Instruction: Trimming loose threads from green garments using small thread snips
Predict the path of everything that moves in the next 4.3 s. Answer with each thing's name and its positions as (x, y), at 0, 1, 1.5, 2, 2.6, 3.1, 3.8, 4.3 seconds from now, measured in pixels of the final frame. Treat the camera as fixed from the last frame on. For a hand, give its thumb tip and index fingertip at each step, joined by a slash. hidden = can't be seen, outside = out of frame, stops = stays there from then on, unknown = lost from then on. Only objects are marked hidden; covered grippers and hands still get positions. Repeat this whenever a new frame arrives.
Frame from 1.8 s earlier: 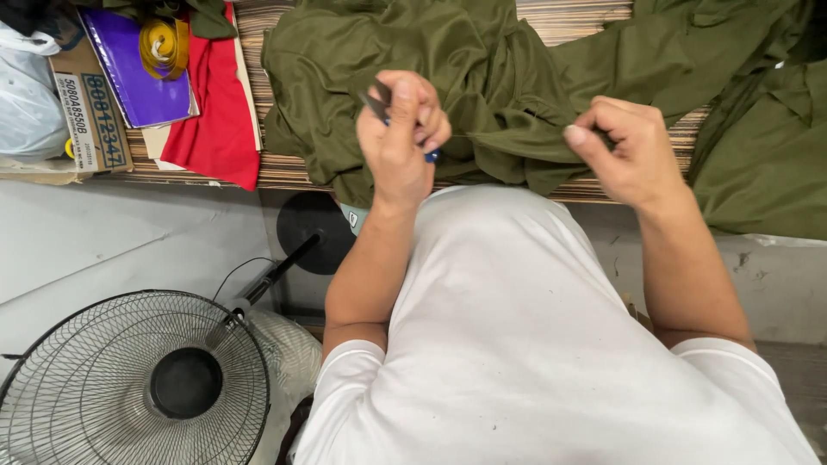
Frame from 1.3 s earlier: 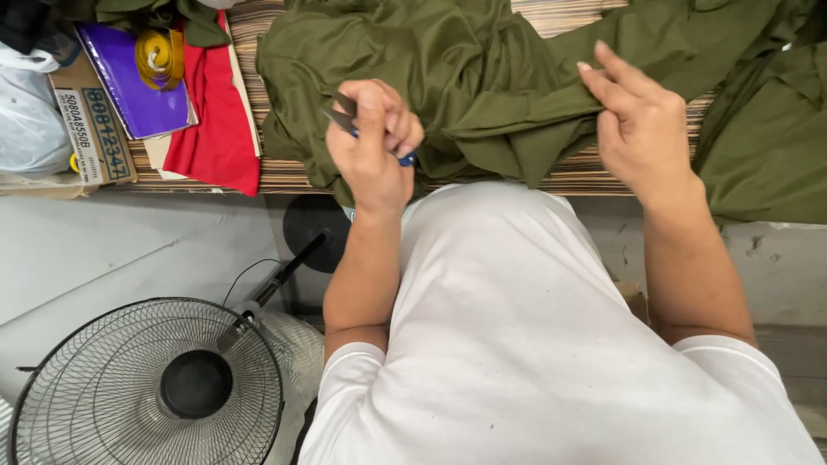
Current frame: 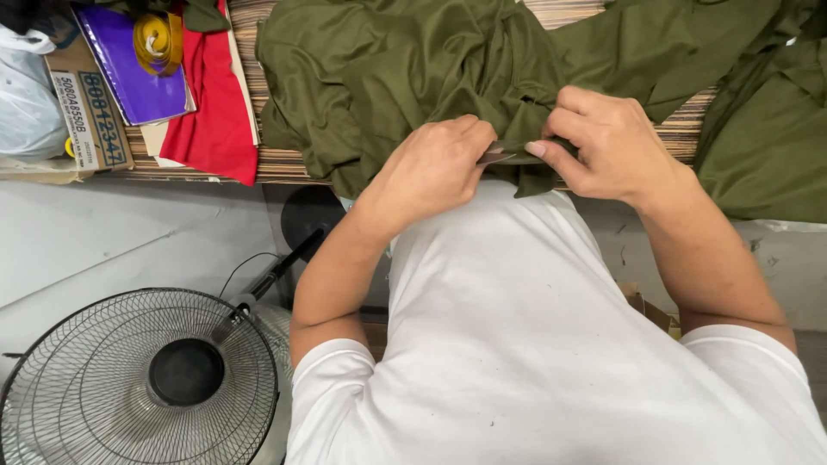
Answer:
blue-handled thread snips: (488, 154) (480, 137) (477, 143) (451, 132) (413, 122) (419, 139) (385, 134) (369, 142)
left hand: (474, 154)/(473, 156) (480, 139)/(482, 136) (512, 149)/(463, 150) (488, 128)/(446, 143) (453, 116)/(419, 139) (453, 128)/(427, 152) (421, 126)/(398, 150) (395, 129)/(375, 149)
right hand: (535, 142)/(558, 141) (505, 140)/(510, 136) (542, 129)/(553, 133) (560, 132)/(563, 132) (578, 119)/(567, 103) (598, 82)/(559, 51) (561, 108)/(557, 91) (603, 119)/(567, 92)

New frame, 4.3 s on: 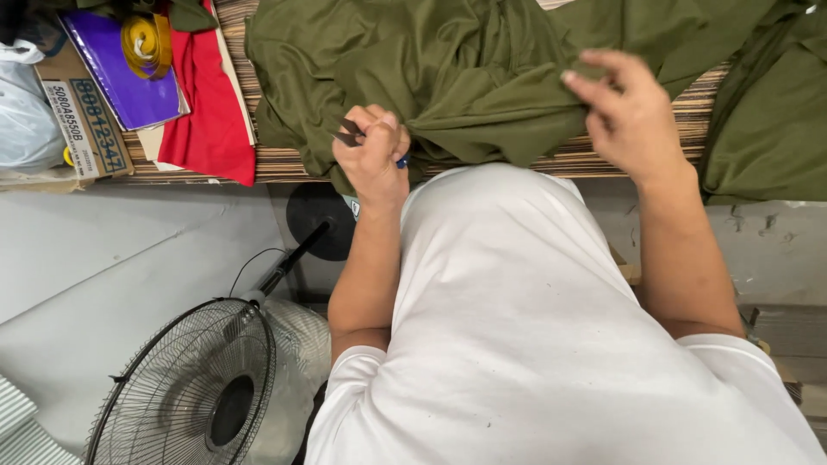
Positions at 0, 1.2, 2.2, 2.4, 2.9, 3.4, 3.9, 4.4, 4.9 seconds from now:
blue-handled thread snips: (362, 141) (400, 116) (400, 109) (396, 107) (384, 111) (474, 133) (439, 130) (430, 147) (436, 142)
olive green garment: (420, 78) (406, 72) (405, 73) (404, 72) (400, 69) (405, 73) (406, 75) (416, 74) (409, 74)
left hand: (388, 126)/(368, 148) (433, 105)/(412, 137) (408, 73)/(421, 123) (402, 71)/(416, 121) (403, 80)/(419, 124) (492, 139)/(475, 139) (454, 129)/(439, 139) (441, 143)/(430, 155) (454, 139)/(440, 147)
right hand: (605, 103)/(567, 78) (510, 113)/(513, 116) (518, 119)/(524, 113) (544, 114)/(553, 119) (508, 112)/(514, 119) (544, 108)/(521, 110) (555, 122)/(548, 111) (627, 70)/(566, 29) (532, 119)/(511, 76)

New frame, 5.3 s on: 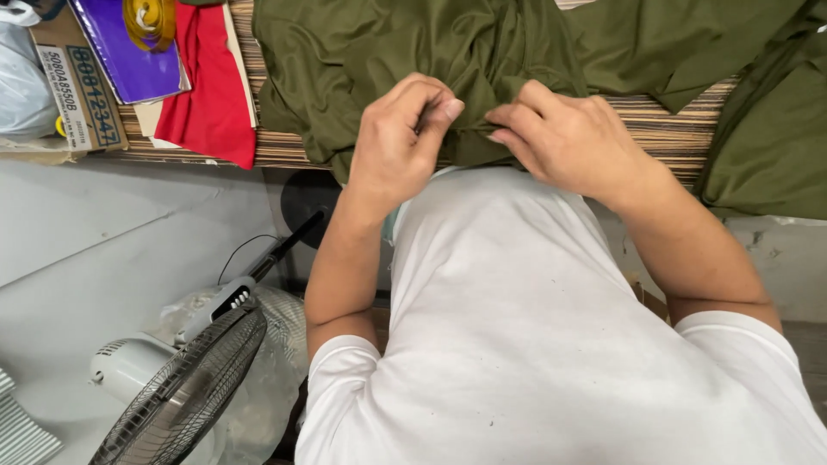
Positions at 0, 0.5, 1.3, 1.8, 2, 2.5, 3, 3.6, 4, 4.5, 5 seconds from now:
blue-handled thread snips: (425, 116) (484, 143) (400, 117) (429, 120) (424, 127) (427, 77) (434, 87) (420, 87) (417, 89) (416, 96) (417, 84)
left hand: (452, 102)/(442, 120) (490, 143)/(463, 141) (442, 116)/(400, 132) (462, 129)/(425, 136) (465, 128)/(422, 143) (456, 44)/(478, 50) (433, 40)/(458, 66) (414, 44)/(437, 66) (421, 46)/(445, 74) (407, 57)/(434, 79) (407, 41)/(433, 78)
right hand: (493, 131)/(497, 112) (541, 134)/(541, 122) (649, 94)/(584, 58) (501, 150)/(505, 86) (508, 126)/(491, 115) (523, 94)/(516, 87) (542, 103)/(541, 95) (611, 95)/(555, 65) (562, 130)/(551, 71) (513, 103)/(527, 111) (521, 109)/(539, 115)

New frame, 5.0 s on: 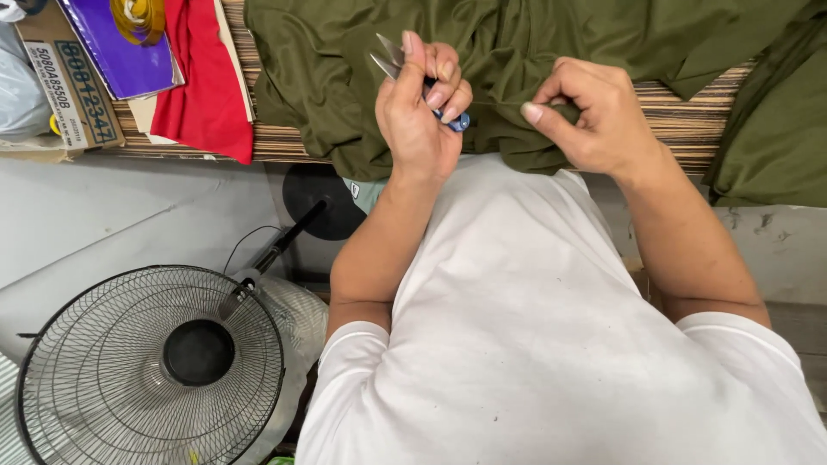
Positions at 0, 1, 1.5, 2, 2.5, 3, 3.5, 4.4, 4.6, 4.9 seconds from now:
blue-handled thread snips: (419, 81) (438, 82) (455, 80) (472, 101) (407, 94) (391, 103) (386, 94) (389, 98) (393, 107) (432, 112)
olive green garment: (420, 62) (422, 62) (436, 63) (432, 56) (438, 60) (441, 60) (435, 70) (435, 66) (431, 66) (424, 64)
left hand: (407, 37)/(434, 75) (487, 75)/(452, 101) (504, 72)/(485, 94) (511, 100)/(488, 106) (431, 83)/(415, 99) (411, 93)/(397, 108) (423, 111)/(402, 112) (427, 113)/(408, 117) (437, 123)/(414, 125) (482, 124)/(453, 131)
right hand: (527, 104)/(545, 110) (567, 88)/(607, 69) (538, 142)/(526, 150) (523, 95)/(541, 87) (567, 82)/(564, 68) (632, 105)/(635, 80) (610, 117)/(611, 70) (611, 103)/(607, 104) (594, 121)/(586, 101) (492, 129)/(495, 120)

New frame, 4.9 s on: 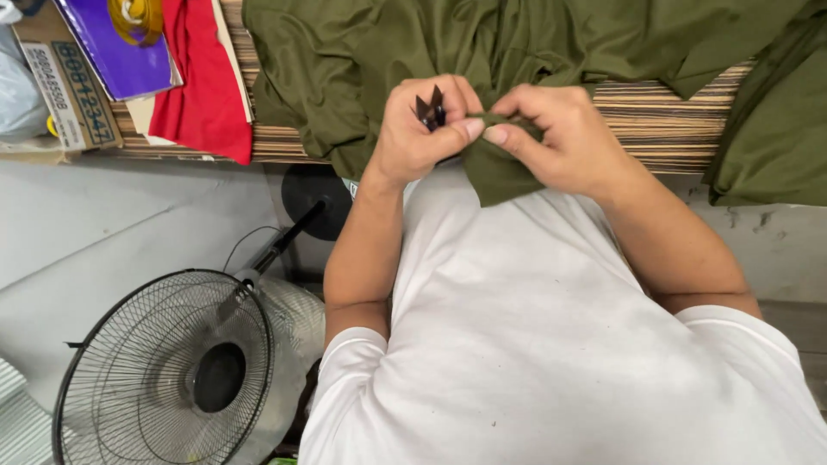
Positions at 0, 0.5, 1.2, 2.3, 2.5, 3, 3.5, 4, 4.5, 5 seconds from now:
blue-handled thread snips: (432, 112) (386, 83) (364, 71) (243, 115) (317, 119) (313, 110) (284, 113) (389, 113) (508, 151) (441, 35)
left hand: (482, 124)/(453, 131) (428, 65)/(423, 93) (403, 43)/(396, 73) (291, 107)/(276, 135) (366, 115)/(349, 143) (367, 105)/(349, 137) (328, 119)/(315, 143) (432, 103)/(447, 78) (527, 158)/(553, 158) (467, 33)/(482, 24)
right hand: (491, 129)/(494, 120) (518, 113)/(527, 114) (527, 104)/(534, 110) (663, 20)/(692, 51) (503, 107)/(496, 52) (432, 107)/(447, 65) (538, 65)/(548, 74) (476, 143)/(478, 54) (533, 171)/(533, 161) (613, 177)/(603, 178)

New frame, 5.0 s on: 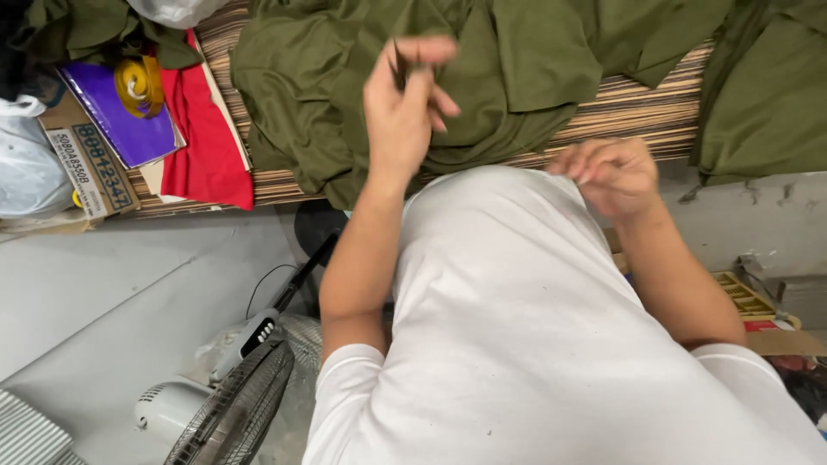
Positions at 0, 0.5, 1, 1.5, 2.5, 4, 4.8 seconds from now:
left hand: (425, 65)/(437, 56) outside outside/(444, 20) (435, 31)/(424, 55) (451, 78)/(447, 93) (465, 142)/(455, 145) (429, 150)/(391, 166)
right hand: (592, 176)/(583, 178) (668, 285)/(669, 284) (537, 107)/(552, 72) outside (520, 113)/(518, 110) (462, 152)/(476, 138) (484, 157)/(498, 152)

